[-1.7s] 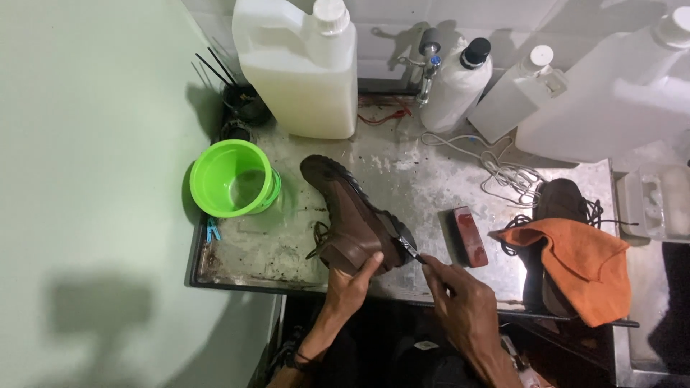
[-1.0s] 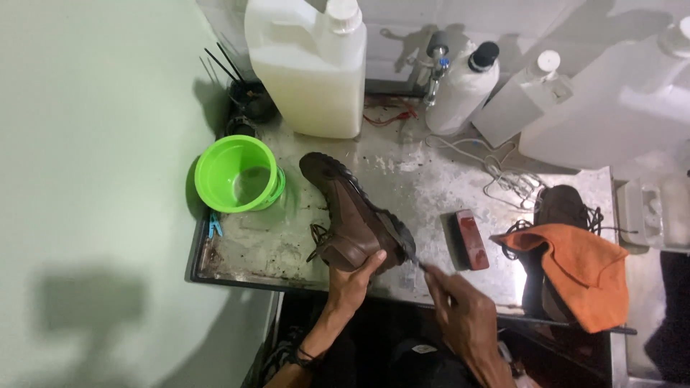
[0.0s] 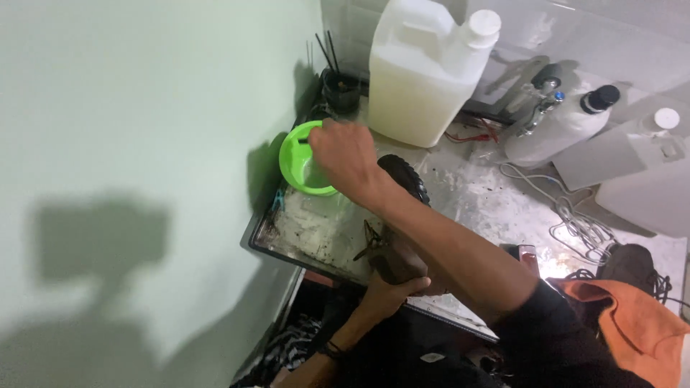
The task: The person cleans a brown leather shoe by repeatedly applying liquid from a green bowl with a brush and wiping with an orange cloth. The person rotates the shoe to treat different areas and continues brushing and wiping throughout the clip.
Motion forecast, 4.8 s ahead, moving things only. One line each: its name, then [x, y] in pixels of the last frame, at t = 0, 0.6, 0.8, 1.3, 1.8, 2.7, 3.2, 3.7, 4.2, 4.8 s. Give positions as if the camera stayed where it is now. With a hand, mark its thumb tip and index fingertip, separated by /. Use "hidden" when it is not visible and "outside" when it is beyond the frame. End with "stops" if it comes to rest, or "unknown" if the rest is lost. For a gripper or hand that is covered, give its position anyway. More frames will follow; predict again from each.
brown leather boot: [401, 239] [397, 239] [401, 239] [415, 226] stops
small black toothbrush-style brush: [307, 140] [328, 169] [341, 171] [470, 303] [476, 291] [473, 296] [474, 295] [480, 302] [477, 281] [479, 299]
left hand: [427, 278]/[423, 260] [431, 278]/[410, 251] [432, 275]/[401, 247] [435, 277]/[427, 264] [438, 271]/[430, 256] [438, 272]/[429, 255] [439, 267]/[429, 242] [439, 268]/[428, 246] [443, 273]/[435, 261] [438, 272]/[430, 254]
right hand: [338, 145]/[331, 158] [339, 181]/[337, 187] [357, 173]/[354, 179] [484, 325]/[481, 320] [479, 299]/[477, 293] [478, 305]/[477, 300] [481, 306]/[477, 302] [486, 314]/[482, 310] [474, 288]/[476, 280] [484, 311]/[481, 311]

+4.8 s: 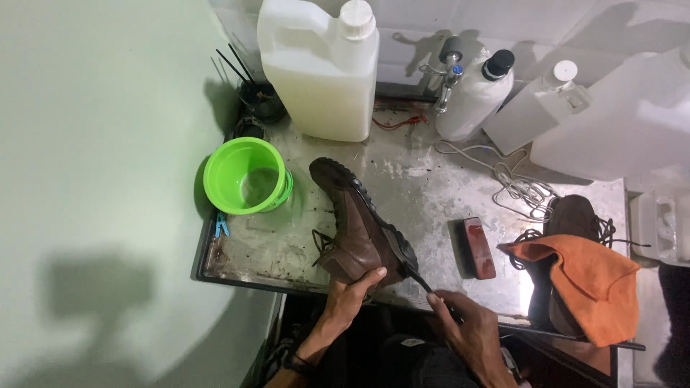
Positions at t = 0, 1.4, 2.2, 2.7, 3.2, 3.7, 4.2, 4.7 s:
brown leather boot: [358, 227] [361, 228] [360, 232] [358, 235] stops
small black toothbrush-style brush: [428, 289] [417, 270] [466, 256] [589, 269] [485, 263] [365, 180] [397, 240] [402, 261]
orange cloth: [591, 281] [591, 281] [591, 281] [588, 274] [518, 293] [399, 228] [407, 230] [413, 251]
left hand: [382, 270]/[375, 252] [386, 276]/[383, 259] [383, 280]/[375, 253] [368, 271]/[368, 253] [365, 276]/[370, 261] [368, 277]/[355, 292] [364, 276]/[370, 270] [365, 275]/[372, 267]
right hand: [432, 301]/[432, 300] [416, 274]/[415, 274] [449, 253]/[452, 251] [566, 274]/[572, 280] [462, 255]/[453, 244] [362, 185]/[364, 188] [389, 240]/[390, 236] [390, 260]/[388, 251]

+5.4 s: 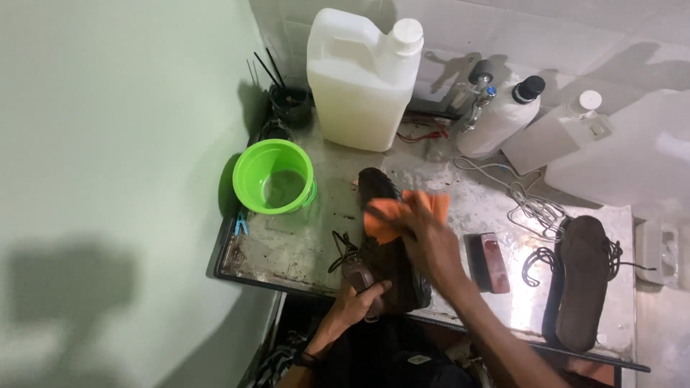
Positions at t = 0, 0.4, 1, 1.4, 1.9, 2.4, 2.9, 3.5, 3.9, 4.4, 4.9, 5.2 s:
small black toothbrush-style brush: [397, 224] [459, 317] [463, 294] [441, 314] [443, 304] [444, 276] [444, 287] [444, 307] [444, 313] [455, 289] [455, 290] [447, 301]
orange cloth: [401, 216] [445, 277] [580, 322] stops
left hand: [389, 281]/[378, 286] [391, 280]/[397, 266] [394, 282]/[393, 285] [397, 283]/[398, 274] [395, 283]/[389, 293] [396, 283]/[385, 295] [395, 282]/[382, 297] [396, 282]/[394, 285] [396, 284]/[384, 298] [395, 283]/[396, 285] [395, 285]/[396, 286] [395, 284]/[391, 290]
right hand: [404, 228]/[396, 203] [448, 326]/[437, 311] [482, 304]/[473, 311] [449, 324]/[445, 332] [449, 307]/[453, 334] [452, 289]/[447, 293] [450, 291]/[444, 298] [451, 315]/[448, 321] [450, 321]/[454, 344] [460, 300]/[447, 310] [458, 298]/[451, 308] [456, 301]/[446, 312]

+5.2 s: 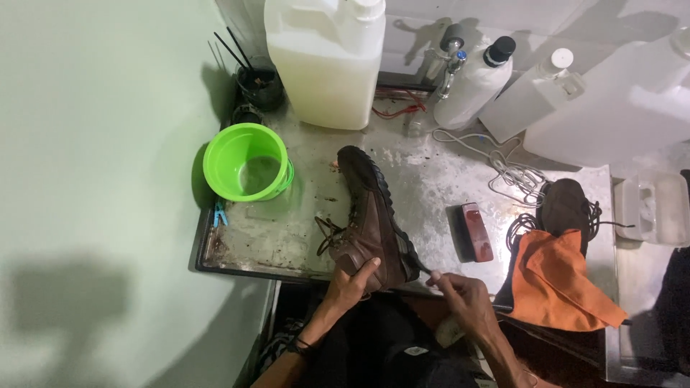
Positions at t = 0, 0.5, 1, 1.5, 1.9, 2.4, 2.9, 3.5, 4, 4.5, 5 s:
small black toothbrush-style brush: [429, 273] [439, 262] [438, 261] [432, 264] [435, 257] [436, 259] [441, 256] [439, 248] [433, 259] [431, 261] [428, 262]
left hand: [376, 260]/[373, 266] [376, 260]/[375, 244] [378, 261]/[380, 253] [379, 263]/[365, 238] [380, 261]/[366, 237] [378, 259]/[374, 245] [379, 259]/[363, 236] [377, 259]/[361, 238] [378, 261]/[362, 240] [379, 259]/[365, 238] [373, 262]/[363, 245]
right hand: [438, 272]/[429, 283] [446, 270]/[445, 282] [447, 267]/[445, 271] [443, 266]/[447, 277] [445, 254]/[449, 266] [446, 263]/[447, 274] [450, 262]/[447, 262] [448, 254]/[450, 254] [445, 259]/[448, 262] stops

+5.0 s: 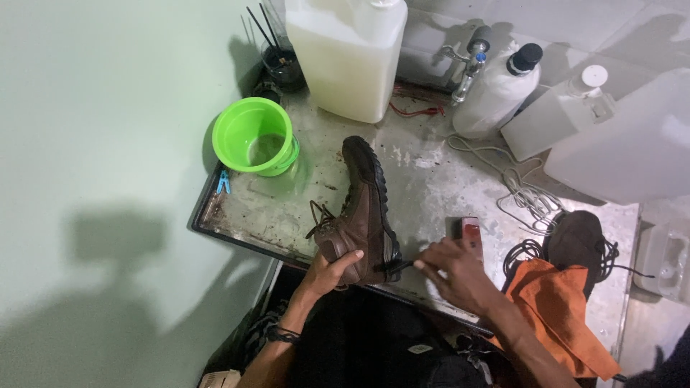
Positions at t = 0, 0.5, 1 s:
left hand: [357, 255]/[352, 237] [361, 253]/[353, 232] [359, 251]/[357, 256]

